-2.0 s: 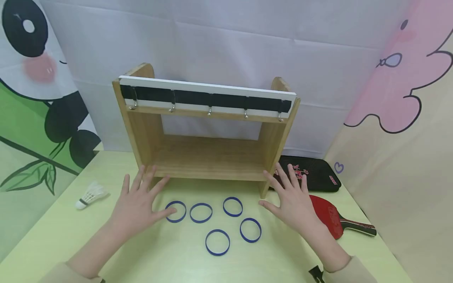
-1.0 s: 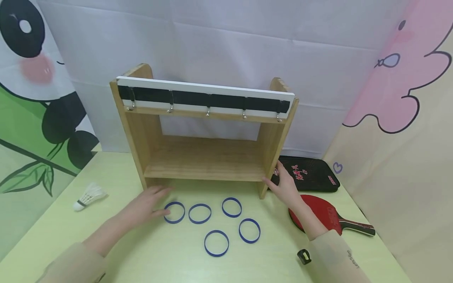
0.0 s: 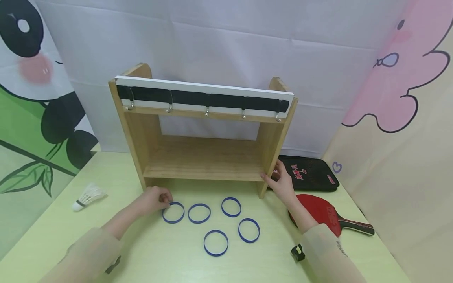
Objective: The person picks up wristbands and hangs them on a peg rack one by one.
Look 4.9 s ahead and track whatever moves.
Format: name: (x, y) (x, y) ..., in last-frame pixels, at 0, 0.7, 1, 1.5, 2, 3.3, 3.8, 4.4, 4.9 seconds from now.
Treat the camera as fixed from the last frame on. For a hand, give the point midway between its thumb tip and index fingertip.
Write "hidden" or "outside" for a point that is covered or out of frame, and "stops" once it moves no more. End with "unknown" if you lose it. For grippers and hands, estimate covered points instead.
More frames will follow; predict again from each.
blue wristband: (173, 212) (172, 212) (168, 209) (166, 200) (159, 177) (132, 119) stops
left hand: (165, 203) (165, 200) (164, 197) (160, 188) (150, 166) (115, 109) (114, 109) (166, 156) (185, 198)

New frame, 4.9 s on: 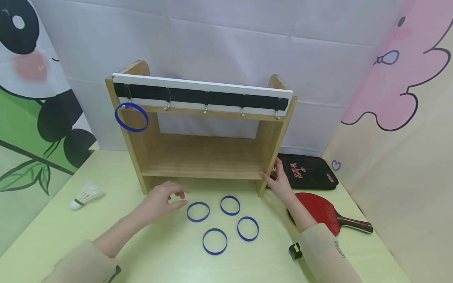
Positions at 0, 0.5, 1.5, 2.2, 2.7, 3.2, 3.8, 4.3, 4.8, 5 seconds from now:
blue wristband: (198, 211) (198, 211) (199, 209) (193, 205) (192, 195) (184, 167) (164, 125) (163, 120) (167, 121) (167, 121)
left hand: (183, 197) (185, 213) (187, 213) (187, 202) (183, 189) (169, 161) (145, 132) (148, 129) (158, 141) (166, 150)

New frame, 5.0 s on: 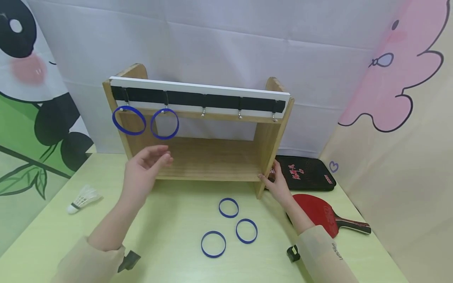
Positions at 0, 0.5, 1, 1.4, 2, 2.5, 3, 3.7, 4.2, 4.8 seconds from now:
blue wristband: (213, 244) (213, 244) (213, 244) (213, 244) (213, 245) (212, 244) (213, 233) (208, 194) (201, 159) (200, 124)
left hand: (164, 152) (190, 186) (203, 215) (205, 229) (207, 234) (207, 231) (209, 221) (201, 185) (188, 150) (182, 120)

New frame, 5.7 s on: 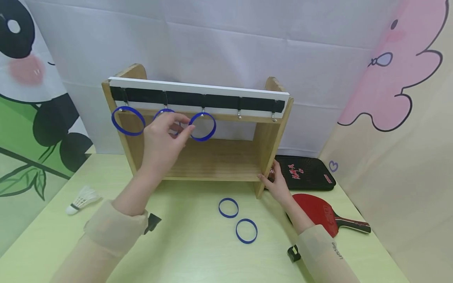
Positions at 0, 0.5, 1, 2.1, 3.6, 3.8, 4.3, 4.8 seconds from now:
blue wristband: (229, 208) (229, 208) (229, 208) (229, 207) (225, 207) (223, 206) (221, 196) (225, 182)
left hand: (186, 125) (197, 148) (210, 178) (217, 211) (216, 206) (216, 204) (215, 191) (217, 176)

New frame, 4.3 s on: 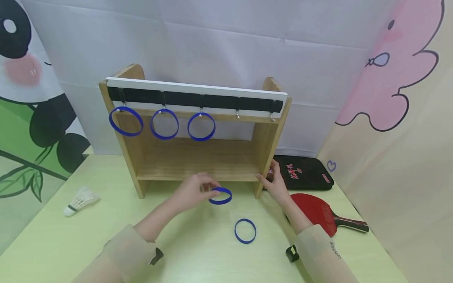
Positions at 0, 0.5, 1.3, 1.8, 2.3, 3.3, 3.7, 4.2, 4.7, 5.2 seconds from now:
blue wristband: (220, 196) (223, 182) (239, 134) (233, 128) stops
left hand: (213, 191) (215, 176) (221, 136) (218, 133) (218, 140) (231, 207) (230, 226) stops

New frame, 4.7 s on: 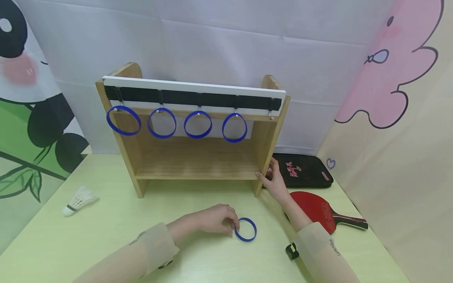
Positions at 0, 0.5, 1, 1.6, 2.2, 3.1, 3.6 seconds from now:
blue wristband: (246, 230) (242, 229) (238, 222) (235, 211) (243, 179) (269, 128) (267, 129)
left hand: (230, 231) (230, 228) (230, 218) (228, 206) (234, 175) (252, 132) (251, 135)

